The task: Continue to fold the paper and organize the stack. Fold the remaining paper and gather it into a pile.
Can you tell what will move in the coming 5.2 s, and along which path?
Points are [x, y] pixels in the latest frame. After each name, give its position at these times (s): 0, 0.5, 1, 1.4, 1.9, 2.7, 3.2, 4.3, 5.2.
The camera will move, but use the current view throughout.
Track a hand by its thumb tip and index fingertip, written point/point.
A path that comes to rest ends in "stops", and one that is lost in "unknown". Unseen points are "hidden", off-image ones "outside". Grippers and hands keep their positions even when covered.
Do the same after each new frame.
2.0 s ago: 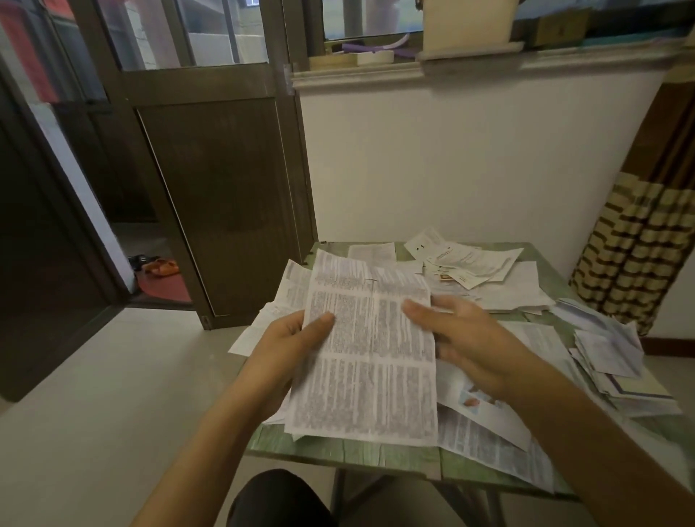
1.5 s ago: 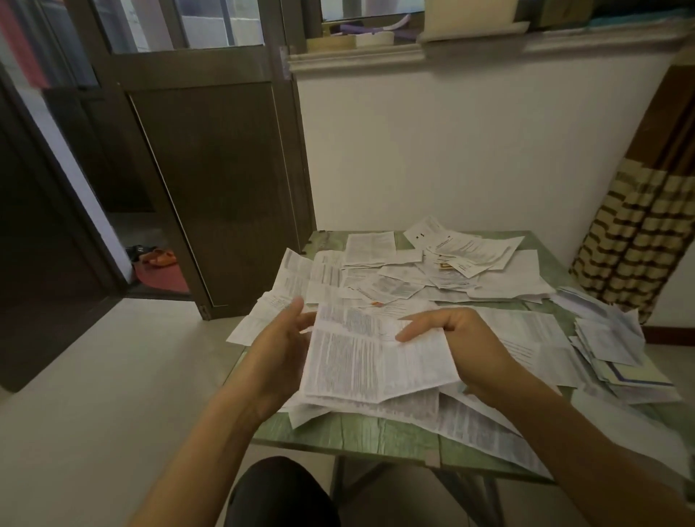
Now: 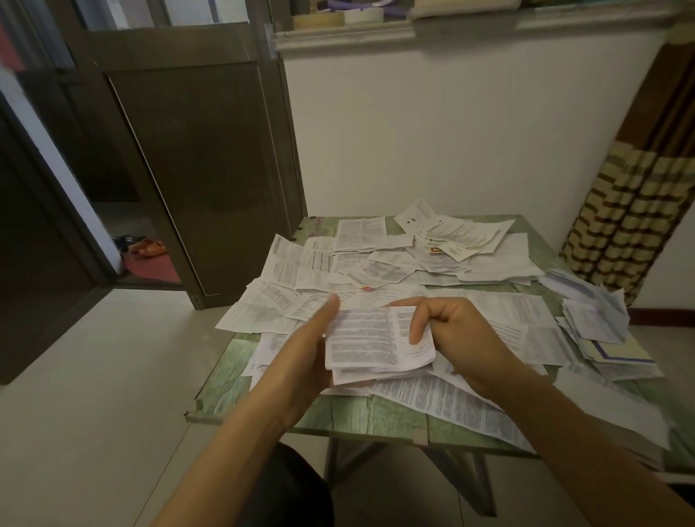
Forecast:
large densely printed leaflet: [378, 341] [379, 350] [384, 353] [407, 335] [564, 333] [637, 408] [621, 400] stops
illustrated brochure with teal stripes: [502, 339] [502, 339] [502, 339] [502, 339] [502, 339] [502, 339] [502, 339] [437, 324] [407, 237]
left hand: [347, 302]/[366, 311] [367, 328]/[377, 325] [381, 352]/[381, 330] [395, 344]/[398, 331] [508, 328]/[506, 337] [590, 398]/[578, 383] [528, 364]/[516, 354] [343, 342]/[345, 311] [441, 292]/[400, 243]
right hand: [415, 338]/[409, 346] [383, 335]/[390, 313] [395, 324]/[394, 317] [417, 312]/[413, 315] [582, 325]/[582, 312] [635, 396]/[637, 381] [591, 355]/[589, 353] [376, 353]/[388, 296] [393, 243]/[417, 193]

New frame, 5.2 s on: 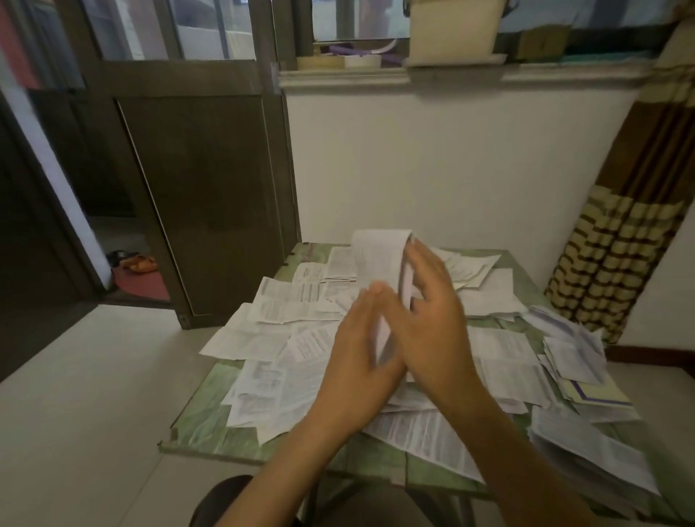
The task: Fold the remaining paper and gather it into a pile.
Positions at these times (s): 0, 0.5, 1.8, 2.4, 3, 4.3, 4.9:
illustrated brochure with teal stripes: [386, 277] [376, 340] [368, 283] [354, 315] [327, 334] [613, 434] [617, 457]
left hand: [420, 329]/[384, 278] [337, 287]/[331, 275] [256, 295]/[334, 286] [321, 328]/[320, 310] [280, 294]/[335, 297] [538, 403]/[525, 388] [577, 449]/[548, 444]
right hand: [375, 279]/[400, 232] [435, 255]/[439, 228] [413, 283]/[413, 260] [407, 317]/[423, 300] [369, 362]/[359, 360] [655, 412]/[667, 408] [627, 419]/[631, 409]

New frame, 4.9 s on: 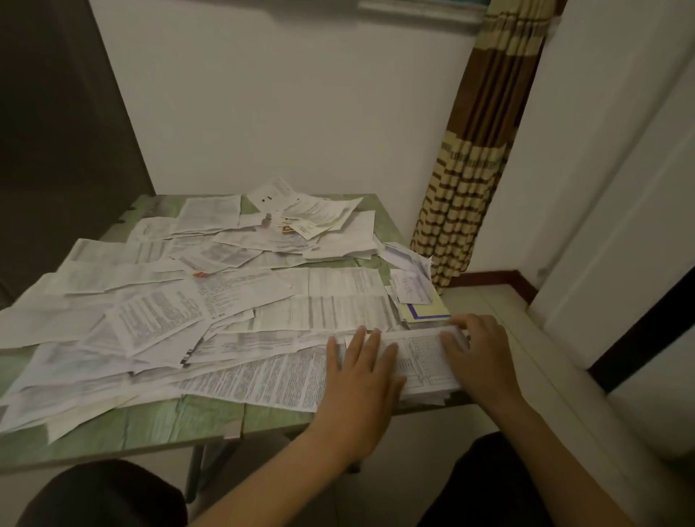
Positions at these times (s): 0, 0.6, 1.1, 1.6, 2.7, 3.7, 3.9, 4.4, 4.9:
illustrated brochure with teal stripes: [421, 362] [384, 371] stops
small leaflet with blank back: [245, 293] [245, 293] [245, 293] [230, 288] [229, 406] [231, 434] [249, 418] [408, 342] [407, 342]
left hand: [397, 362]/[385, 362] [335, 340]/[328, 302] [213, 342]/[214, 322] [189, 327]/[182, 302] [188, 406]/[200, 391] [195, 413]/[212, 405] [202, 397]/[229, 393] [322, 371]/[338, 358] [297, 367]/[315, 355]
right hand: [443, 329]/[447, 319] [368, 308]/[363, 301] [246, 329]/[234, 300] [232, 328]/[219, 288] [228, 376]/[227, 375] [233, 393]/[231, 389] [263, 374]/[271, 379] [433, 318]/[434, 315] [429, 304]/[427, 306]

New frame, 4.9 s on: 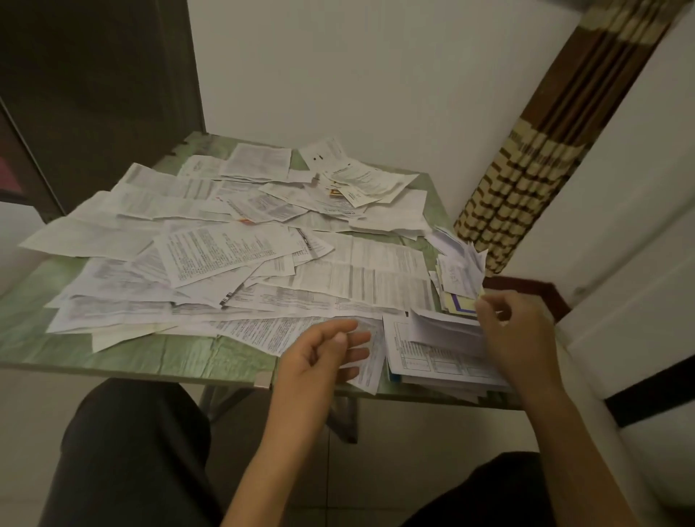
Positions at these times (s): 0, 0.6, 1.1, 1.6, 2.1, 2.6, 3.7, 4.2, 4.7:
small leaflet with bold heading: [226, 250] [226, 250] [188, 229] [194, 272] [256, 323] [262, 347] [444, 331] [442, 335] [443, 339]
left hand: [340, 333]/[361, 324] [162, 284]/[182, 272] [114, 296]/[136, 284] [167, 283]/[186, 267] [225, 312]/[252, 303] [206, 307]/[246, 312] [428, 285]/[432, 277] [430, 324]/[434, 292] [439, 331]/[448, 304]
right hand: [482, 298]/[478, 301] [221, 281]/[211, 257] [202, 269]/[202, 231] [223, 332]/[200, 319] [280, 306]/[279, 303] [298, 313]/[280, 328] [465, 317]/[467, 313] [450, 326]/[466, 315] [446, 339]/[454, 320]

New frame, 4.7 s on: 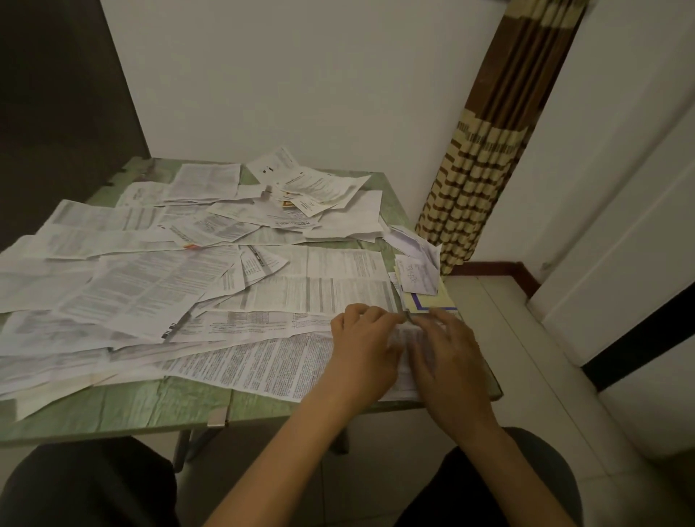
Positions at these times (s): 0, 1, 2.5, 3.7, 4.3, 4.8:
small leaflet with bold heading: [406, 341] [406, 338] [417, 308] stops
thin grey-printed leaflet: [147, 291] [147, 291] [147, 291] [164, 308] [215, 299] [191, 338]
left hand: [399, 334]/[406, 305] [414, 362]/[391, 352] [228, 330]/[235, 267] [86, 304]/[108, 276] [137, 309]/[158, 297] [135, 319]/[161, 318]
right hand: [407, 341]/[414, 320] [408, 341]/[407, 331] [289, 307]/[276, 293] [176, 316]/[175, 296] [205, 291]/[184, 283] [222, 293]/[182, 304]

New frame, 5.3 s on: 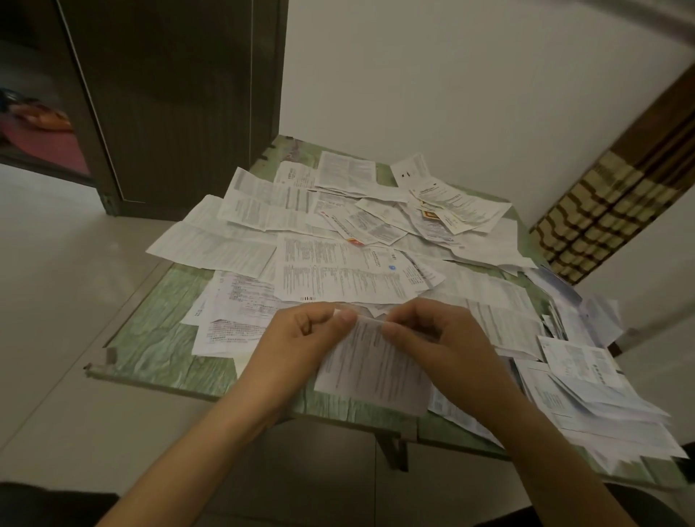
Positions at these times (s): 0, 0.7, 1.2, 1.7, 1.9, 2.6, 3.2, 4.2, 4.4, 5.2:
thin grey-printed leaflet: [375, 364] [339, 343] [291, 314] [274, 310] [286, 302] [286, 302] [286, 302] [286, 302] [292, 301] [319, 294]
small white paper slip: [368, 225] [368, 225] [368, 225] [368, 225] [369, 229] [337, 238] [317, 293] [366, 261] [319, 292] [365, 296]
left hand: [359, 308]/[367, 337] [321, 287]/[342, 301] [278, 303]/[283, 293] [269, 282]/[232, 225] [271, 269]/[252, 239] [306, 239]/[307, 249] [310, 270]/[323, 266] [290, 286]/[292, 273] [292, 290]/[288, 274] [300, 286]/[279, 266]
right hand: [377, 325]/[379, 333] [384, 319]/[391, 329] [348, 299]/[344, 308] [345, 249]/[345, 226] [330, 256]/[346, 235] [359, 233]/[351, 210] [316, 269]/[320, 264] [368, 258]/[376, 235] [330, 277]/[327, 270] [387, 298]/[386, 283]

